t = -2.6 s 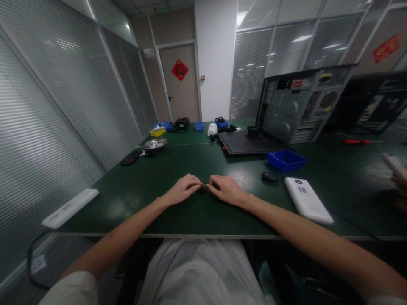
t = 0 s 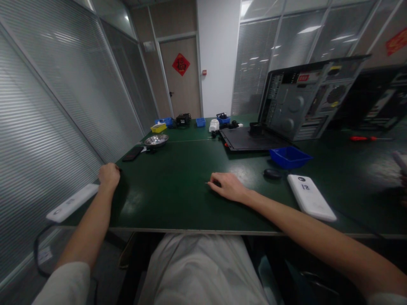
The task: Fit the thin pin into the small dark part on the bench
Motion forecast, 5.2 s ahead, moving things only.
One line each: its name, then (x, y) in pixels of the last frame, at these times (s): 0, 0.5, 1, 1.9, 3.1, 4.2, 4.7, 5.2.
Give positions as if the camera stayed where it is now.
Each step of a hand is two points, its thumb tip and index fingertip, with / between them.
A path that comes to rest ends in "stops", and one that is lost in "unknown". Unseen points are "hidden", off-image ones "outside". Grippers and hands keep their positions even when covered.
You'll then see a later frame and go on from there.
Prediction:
small dark part: (120, 171) (132, 165) (201, 185) (202, 183) (202, 184) (118, 170) stops
left hand: (118, 170)/(119, 171) (133, 165)/(134, 165) (204, 188)/(203, 188) (203, 186)/(205, 183) (201, 181)/(205, 180) (119, 170)/(117, 168) stops

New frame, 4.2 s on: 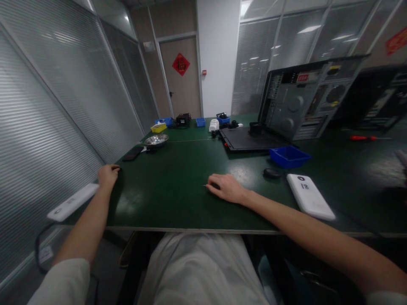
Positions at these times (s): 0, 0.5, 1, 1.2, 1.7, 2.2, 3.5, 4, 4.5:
small dark part: (118, 169) (118, 169) (120, 170) (119, 170) (119, 170) (120, 170) (200, 184) stops
left hand: (119, 169)/(118, 167) (118, 169)/(118, 167) (119, 170)/(118, 168) (119, 171)/(118, 169) (119, 170)/(117, 169) (119, 170)/(117, 171) (201, 185)/(203, 182) (201, 185)/(203, 183) (203, 188)/(206, 186)

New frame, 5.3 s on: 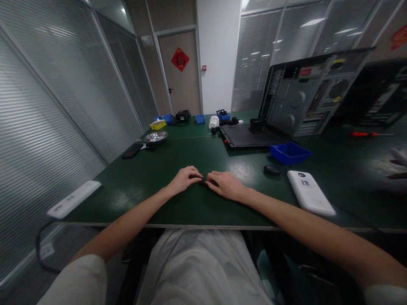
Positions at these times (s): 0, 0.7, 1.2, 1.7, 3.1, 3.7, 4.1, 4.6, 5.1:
small dark part: (200, 180) (199, 180) (123, 164) (119, 166) (120, 167) (122, 166) (180, 169) (200, 179) (202, 180)
left hand: (201, 179)/(204, 178) (200, 184)/(203, 181) (126, 165)/(127, 163) (119, 166)/(119, 164) (112, 166)/(114, 158) (123, 168)/(124, 165) (180, 173)/(183, 167) (201, 185)/(204, 178) (201, 182)/(203, 180)

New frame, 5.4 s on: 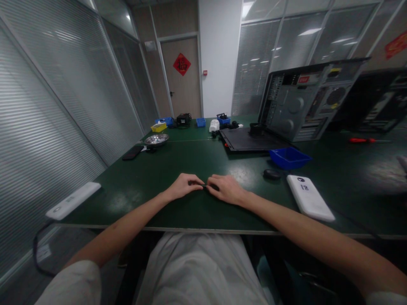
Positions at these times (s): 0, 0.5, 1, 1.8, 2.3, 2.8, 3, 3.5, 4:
small dark part: (202, 185) (203, 186) (201, 182) (176, 171) (120, 167) (116, 168) (117, 169) stops
left hand: (203, 189)/(204, 185) (204, 188)/(205, 185) (202, 180)/(204, 179) (176, 173)/(180, 169) (122, 169)/(121, 168) (116, 169)/(116, 168) (117, 170)/(116, 167) (116, 169)/(115, 169) (116, 170)/(112, 171)

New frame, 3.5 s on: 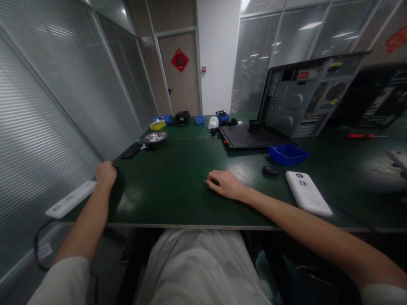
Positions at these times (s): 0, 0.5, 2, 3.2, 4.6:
small dark part: (116, 168) (116, 169) (200, 182) (202, 183) (198, 180)
left hand: (115, 168)/(114, 168) (115, 168)/(111, 169) (201, 185)/(204, 182) (203, 185)/(206, 183) (197, 182)/(202, 180)
right hand: (208, 183)/(210, 183) (208, 183)/(210, 183) (209, 184)/(211, 184) (207, 185)/(207, 184) (221, 175)/(212, 169)

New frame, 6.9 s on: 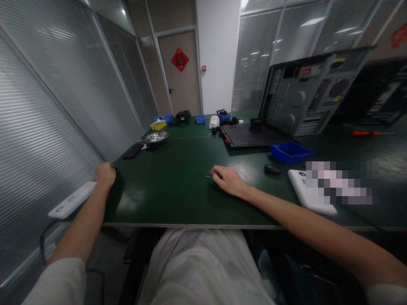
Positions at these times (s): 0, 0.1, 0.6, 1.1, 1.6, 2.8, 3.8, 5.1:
small dark part: (116, 169) (116, 169) (198, 178) (200, 177) (203, 180) (204, 179) (198, 178) hidden
right hand: (214, 175)/(213, 177) (214, 176)/(213, 177) (212, 179)/(212, 179) (212, 181)/(212, 181) (211, 182)/(211, 182) (209, 184)/(210, 183) (212, 178)/(212, 178) (212, 178)/(212, 179)

